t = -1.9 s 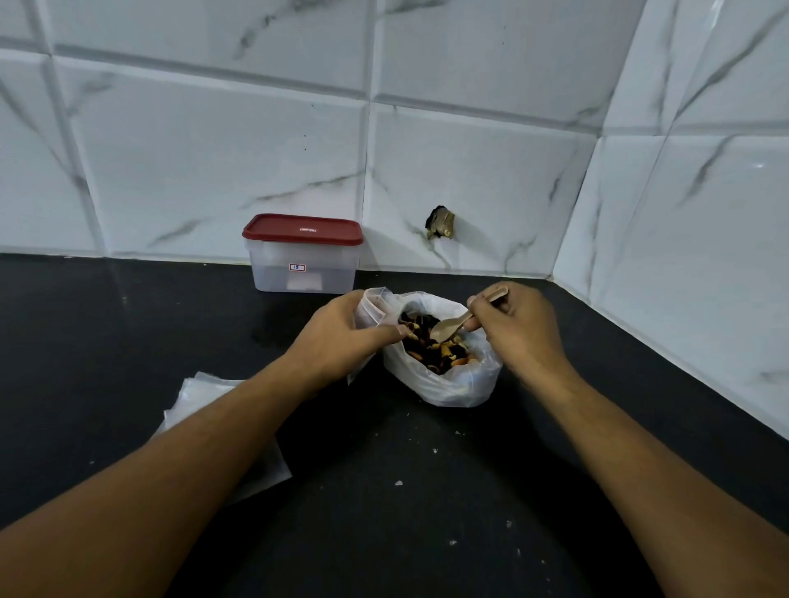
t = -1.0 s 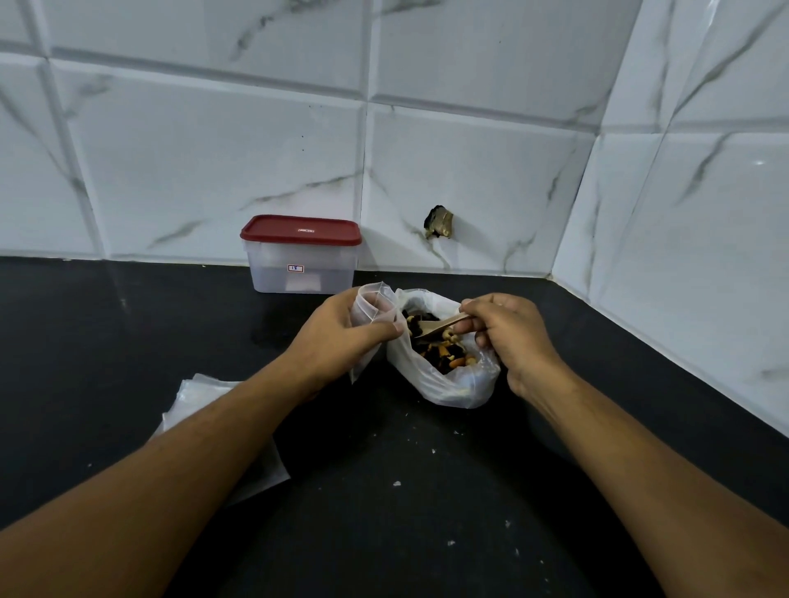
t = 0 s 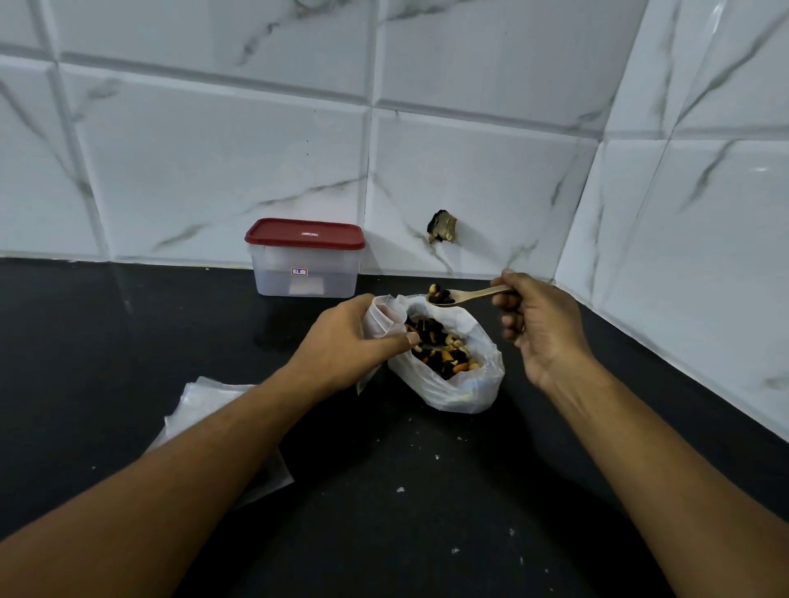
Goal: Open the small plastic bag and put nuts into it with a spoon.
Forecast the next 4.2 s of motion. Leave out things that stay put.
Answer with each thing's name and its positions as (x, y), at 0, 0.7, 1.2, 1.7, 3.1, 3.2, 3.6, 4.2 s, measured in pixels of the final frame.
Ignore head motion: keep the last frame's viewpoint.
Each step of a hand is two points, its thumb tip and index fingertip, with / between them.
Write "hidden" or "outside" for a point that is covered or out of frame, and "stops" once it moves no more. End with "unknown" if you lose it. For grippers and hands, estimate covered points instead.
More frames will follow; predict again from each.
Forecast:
wooden spoon: (475, 293) (424, 307) (424, 298) (475, 282) (450, 328) (450, 328) (451, 326) (454, 323)
left hand: (414, 331)/(399, 310) (423, 339)/(404, 319) (415, 335)/(395, 306) (411, 331)/(390, 300) (398, 330)/(392, 300) (399, 329)/(393, 298) (396, 329)/(395, 303) (392, 329)/(391, 308)
right hand: (502, 275)/(491, 285) (428, 299)/(424, 301) (443, 299)/(426, 292) (500, 268)/(490, 269) (465, 313)/(456, 322) (464, 313)/(456, 321) stops

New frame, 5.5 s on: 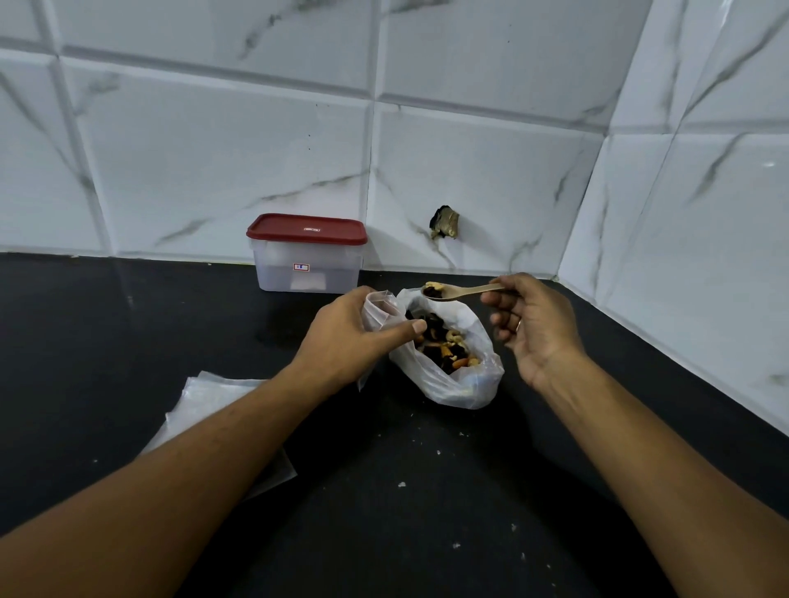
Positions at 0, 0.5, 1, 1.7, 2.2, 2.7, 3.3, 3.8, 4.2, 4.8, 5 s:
wooden spoon: (472, 290) (444, 291) (421, 292) (474, 303) (466, 328) stops
small clear zip bag: (378, 321) (383, 321) (377, 320) (373, 317) (358, 311) (295, 314) (327, 330) (319, 352) (320, 350) (314, 355) (314, 356)
left hand: (420, 320)/(396, 296) (425, 327)/(399, 304) (417, 327)/(393, 299) (422, 323)/(386, 300) (407, 284)/(363, 275) (284, 230)/(334, 315) (307, 294)/(307, 303) (296, 315)/(303, 316) (297, 310)/(303, 313) (310, 331)/(317, 318) (311, 331)/(319, 321)
right hand: (499, 283)/(487, 286) (465, 277)/(459, 282) (441, 292)/(434, 284) (497, 286)/(489, 295) (482, 296)/(497, 298) (289, 342)/(301, 313) (357, 300)/(356, 303) (339, 327)/(339, 316) (342, 326)/(345, 319) (343, 330)/(341, 323) (342, 330)/(340, 325)

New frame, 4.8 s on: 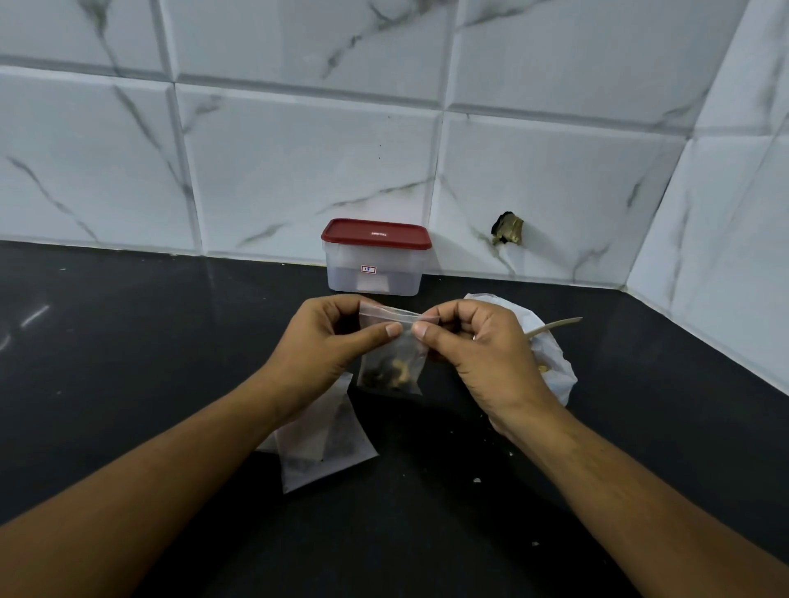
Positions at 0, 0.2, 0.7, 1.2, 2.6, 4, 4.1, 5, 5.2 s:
left hand: (392, 329)/(396, 317) (393, 329)/(399, 320) (390, 324)/(396, 321) (389, 322)/(395, 316) (389, 323)/(396, 320) (386, 320)/(389, 303) (390, 323)/(395, 304) (391, 320)/(395, 321) (393, 324)/(399, 325)

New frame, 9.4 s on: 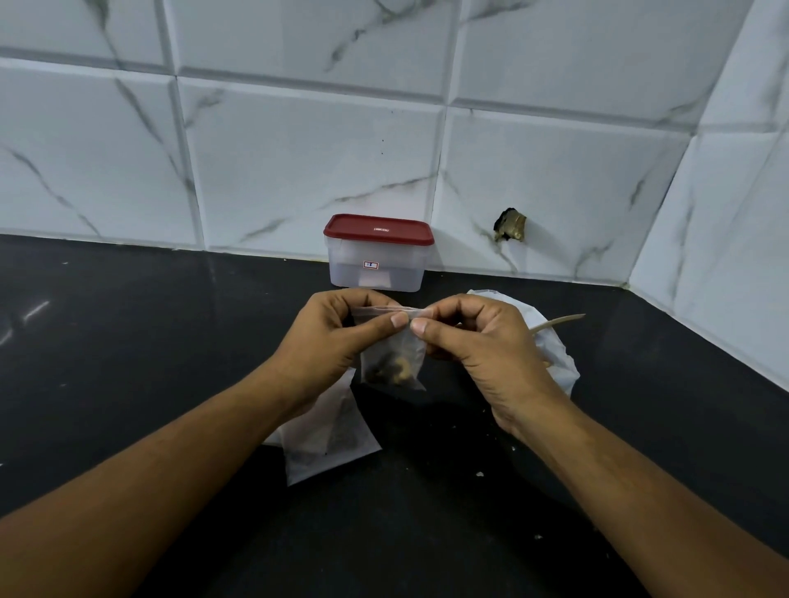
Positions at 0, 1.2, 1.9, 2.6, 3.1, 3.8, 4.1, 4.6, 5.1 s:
small clear zip bag: (392, 349) (423, 341) (401, 349) (302, 292) (271, 306) (270, 316) stops
small clear zip bag: (327, 429) (327, 429) (327, 429) (327, 429) (327, 429) (302, 409) (293, 377) (380, 346) (399, 326)
left hand: (399, 319)/(407, 316) (392, 304)/(408, 305) (403, 303)/(401, 309) (288, 247)/(289, 259) (261, 276)/(254, 268) (320, 375)/(324, 363) (323, 335)/(317, 329) (389, 303)/(379, 289) (402, 315)/(384, 304)
right hand: (417, 325)/(418, 320) (431, 313)/(433, 316) (419, 315)/(416, 320) (452, 305)/(457, 317) (391, 352)/(393, 351) (386, 360)/(389, 359) (389, 357)/(393, 359) (392, 339)/(397, 333) (383, 353)/(409, 321)

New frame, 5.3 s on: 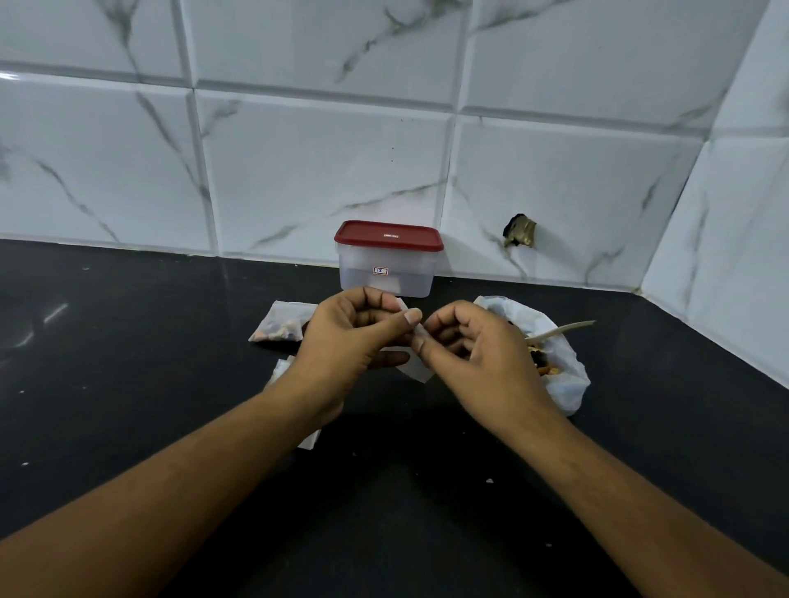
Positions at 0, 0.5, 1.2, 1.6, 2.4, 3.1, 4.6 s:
small clear zip bag: (412, 345) (413, 339) (423, 342) (423, 364) (433, 356) (430, 360) (403, 361)
left hand: (415, 317)/(404, 310) (416, 320)/(405, 310) (416, 326)/(411, 339) (430, 343)/(414, 355) (432, 391)/(443, 307) (428, 379)/(430, 323) (424, 357)/(429, 368)
right hand: (415, 336)/(419, 333) (426, 332)/(415, 332) (440, 335)/(448, 313) (434, 352)/(431, 339) (422, 356)/(426, 355) (421, 358)/(425, 352) (421, 316)/(383, 379)

